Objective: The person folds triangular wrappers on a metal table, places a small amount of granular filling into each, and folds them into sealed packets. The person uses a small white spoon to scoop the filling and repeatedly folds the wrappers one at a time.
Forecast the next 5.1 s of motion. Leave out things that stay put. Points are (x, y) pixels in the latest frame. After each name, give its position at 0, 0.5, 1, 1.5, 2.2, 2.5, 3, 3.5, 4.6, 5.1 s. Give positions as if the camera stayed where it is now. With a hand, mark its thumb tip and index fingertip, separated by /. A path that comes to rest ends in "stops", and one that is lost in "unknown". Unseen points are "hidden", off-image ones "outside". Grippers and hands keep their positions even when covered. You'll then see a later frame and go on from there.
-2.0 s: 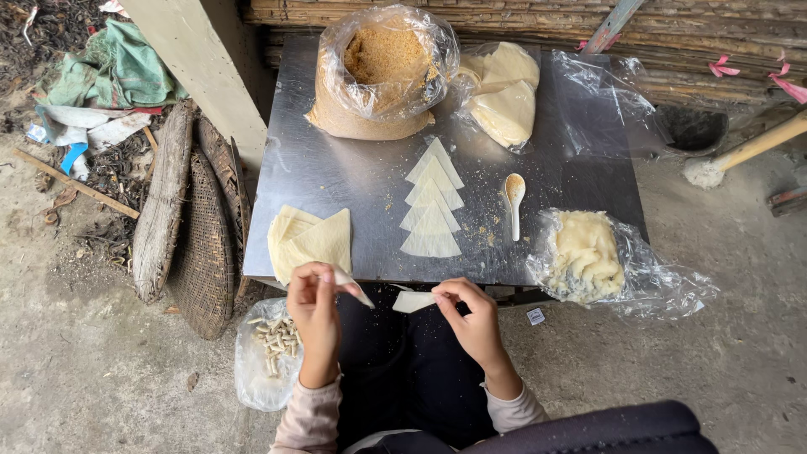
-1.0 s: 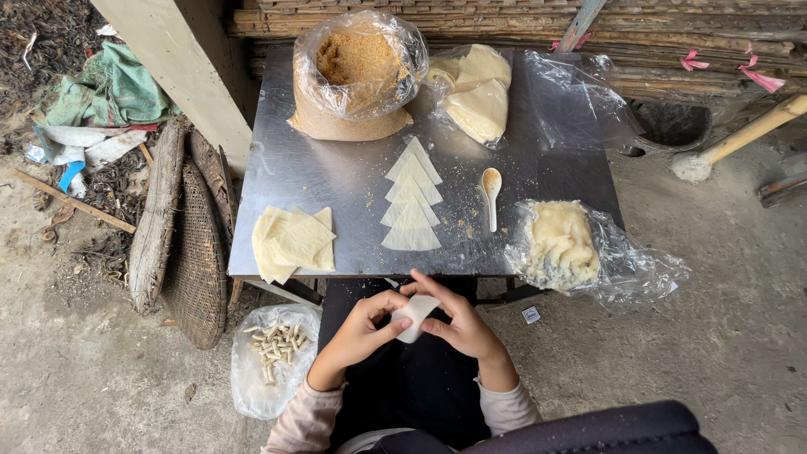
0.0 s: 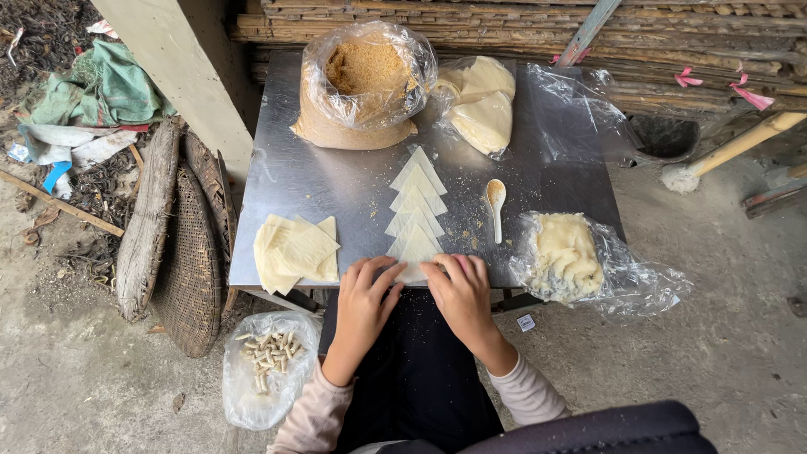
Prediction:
thin triangular wrapper: (414, 256) (428, 266) stops
left hand: (399, 287)/(400, 267) (394, 287)/(399, 271) (382, 289)/(398, 273) (387, 286)/(400, 271) (388, 285)/(398, 271) (406, 275)/(407, 252) (429, 275)/(409, 234) (422, 262)/(410, 229) (412, 221)/(408, 215) (417, 222)/(411, 219)
right hand: (428, 278)/(424, 264) (465, 292)/(467, 268) (587, 313)/(590, 276) (580, 308)/(580, 272) (582, 307)/(573, 290) (506, 293)/(483, 276) (468, 237)/(454, 208) (480, 245)/(457, 219) (466, 264)/(421, 244) (463, 266)/(421, 245)

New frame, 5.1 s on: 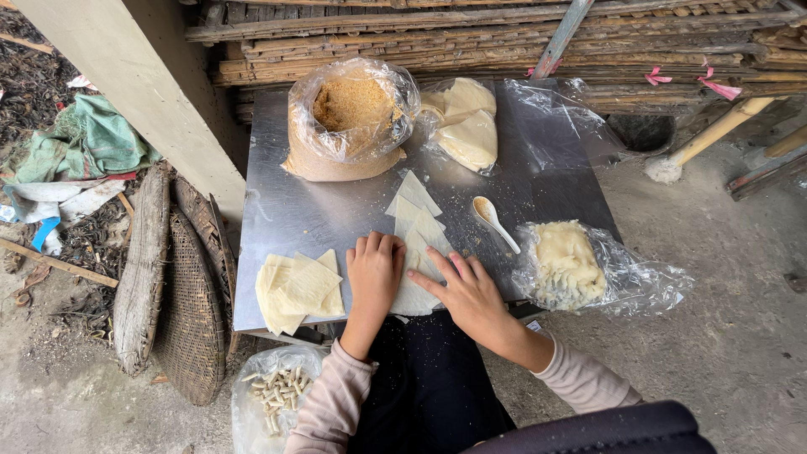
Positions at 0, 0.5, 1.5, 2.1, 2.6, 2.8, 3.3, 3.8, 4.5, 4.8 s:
left hand: (404, 247)/(398, 245) (397, 257)/(393, 252) (414, 285)/(394, 249) (408, 266)/(397, 239) stops
right hand: (454, 286)/(410, 270) (455, 287)/(409, 268) (449, 248)/(404, 234) (443, 247)/(396, 230) (449, 224)/(409, 205) (433, 245)/(397, 222) (435, 218)/(392, 199) (434, 223)/(393, 205) (430, 187)/(410, 162) (430, 197)/(404, 173)

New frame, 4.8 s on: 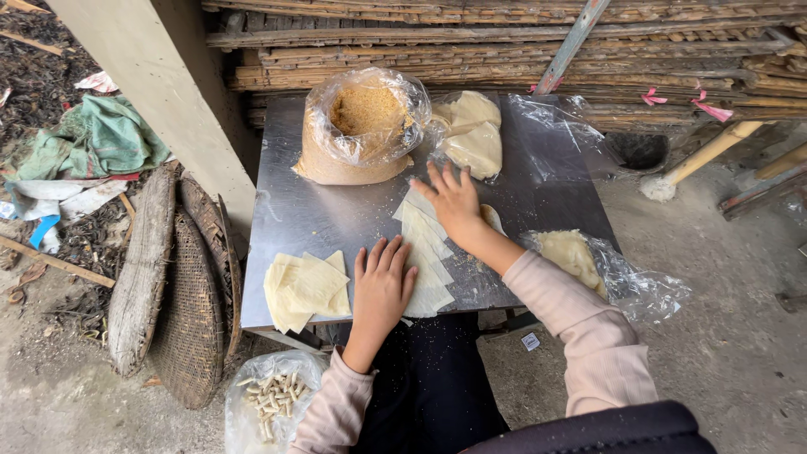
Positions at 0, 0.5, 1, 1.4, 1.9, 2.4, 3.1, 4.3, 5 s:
small white spoon: (493, 221) (494, 219) (505, 175) (442, 139) (379, 104) (444, 236) (453, 292) (495, 254) (495, 254)
left hand: (415, 267)/(406, 243) (410, 283)/(407, 274) (415, 318)/(413, 303) (411, 315)/(409, 308) (411, 309)/(409, 304) (413, 307)/(412, 302) (415, 311)/(414, 305) (430, 314)/(432, 298) (428, 296)/(427, 289)
right hand: (439, 201)/(414, 178) (496, 248)/(506, 228) (521, 171)/(513, 166) (383, 84)/(381, 82) (413, 92)/(398, 96) (479, 225)/(466, 227) (475, 289)/(466, 284) (452, 313)/(454, 294) (435, 294)/(437, 288)

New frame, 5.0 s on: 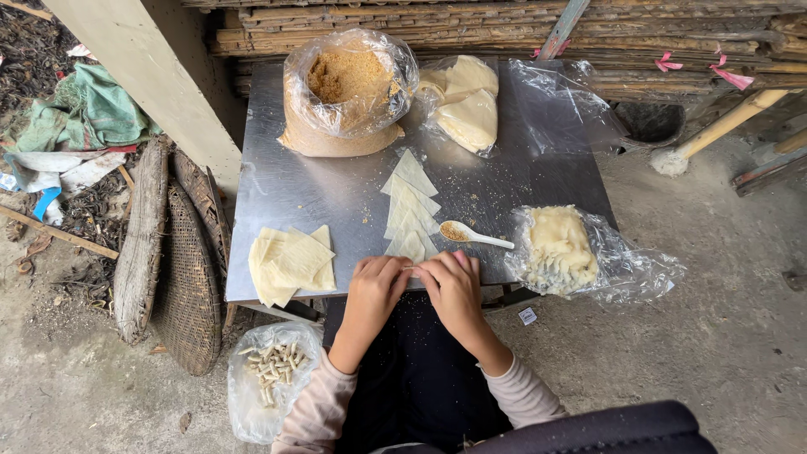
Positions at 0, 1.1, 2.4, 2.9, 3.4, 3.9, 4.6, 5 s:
small white spoon: (470, 235) (470, 235) (470, 235) (470, 235) (470, 235) (470, 235) (470, 235) (452, 235)
thin triangular wrapper: (411, 265) (411, 258) (412, 250) (409, 247) (404, 258) (388, 272) (364, 292) (238, 363)
left hand: (409, 273)/(408, 266) (407, 268)/(408, 256) (406, 256)/(405, 246) (404, 252)/(405, 233) (398, 263)/(395, 255) (398, 264)/(391, 261) (363, 302)/(356, 284) (245, 370)/(236, 354)
right hand: (418, 271)/(419, 265) (415, 263)/(416, 249) (417, 247)/(416, 242) (414, 250)/(412, 236) (408, 254)/(411, 227) (414, 230)/(420, 209) (432, 259)/(434, 236) (483, 242)/(489, 242)

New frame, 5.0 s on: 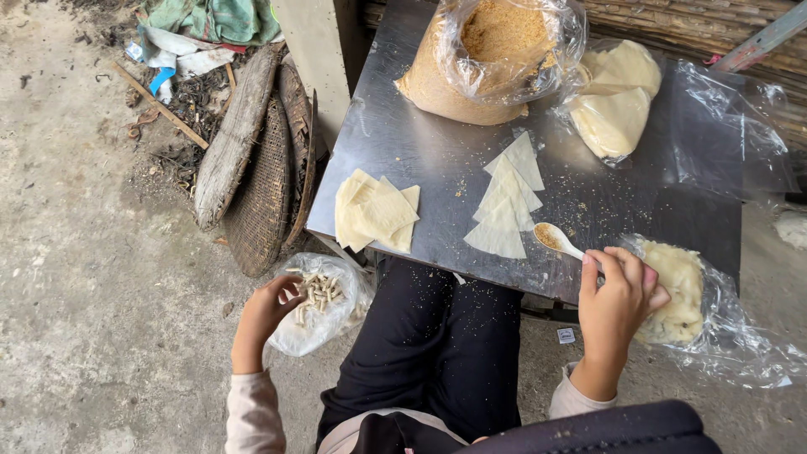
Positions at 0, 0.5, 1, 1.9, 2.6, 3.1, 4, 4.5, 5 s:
small white spoon: (561, 242) (591, 185) (518, 29) (510, 219) (518, 256) (532, 248) (570, 244) stops
thin triangular wrapper: (497, 236) (497, 236) (502, 234) (482, 253) (487, 251) (490, 254) (485, 247) stops
left hand: (305, 298)/(300, 280) (422, 305)/(427, 296) (477, 246)/(479, 242) (455, 277)/(458, 265) (462, 268)/(458, 265) (473, 271)/(476, 259) (470, 275)/(476, 263) (478, 260)/(480, 250) (477, 253)/(478, 243)
right hand: (585, 258)/(590, 260) (630, 189)/(632, 190) (542, 15)/(543, 16) (540, 208)/(534, 207) (537, 255)/(534, 253) (554, 251)/(551, 251) (485, 283)/(491, 263) (486, 250)/(490, 243) (478, 258)/(484, 246)

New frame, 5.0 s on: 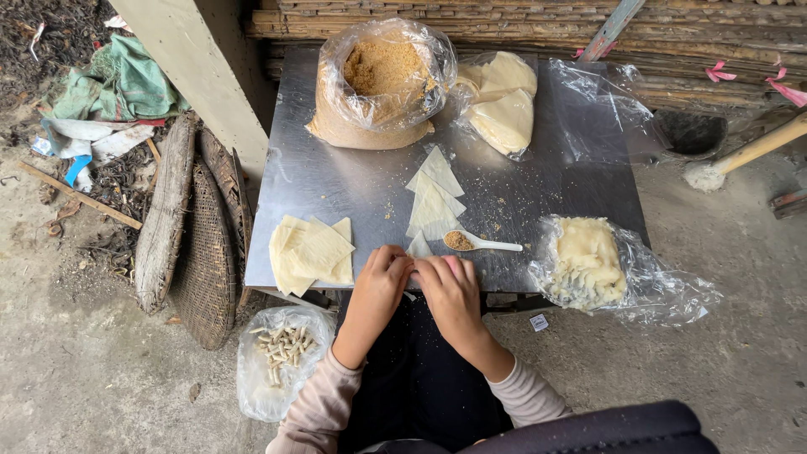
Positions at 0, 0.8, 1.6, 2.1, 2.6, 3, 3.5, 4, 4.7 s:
small white spoon: (475, 242) (475, 242) (475, 242) (475, 242) (457, 247) (455, 249) (473, 249) (503, 254) (429, 271)
thin triangular wrapper: (416, 257) (417, 257) (417, 249) (415, 242) (378, 293) (256, 358) hidden hidden hidden
overlapping pair of triangular wrappers: (434, 209) (434, 209) (434, 209) (434, 209) (434, 209) (434, 209) (434, 209) (428, 230) (416, 255)
left hand: (411, 268)/(410, 260) (409, 271)/(411, 258) (410, 260)/(410, 248) (416, 258)/(415, 238) (371, 306)/(369, 292) (264, 357)/(251, 349) (410, 273)/(414, 260) (417, 253)/(415, 246) (400, 291)/(394, 283)
right hand: (413, 274)/(416, 260) (417, 271)/(418, 257) (418, 260)/(419, 248) (426, 251)/(423, 239) (498, 246)/(503, 234) (495, 246)/(501, 239) (500, 251)/(504, 252) (525, 263)/(529, 260) (455, 272)/(453, 263)

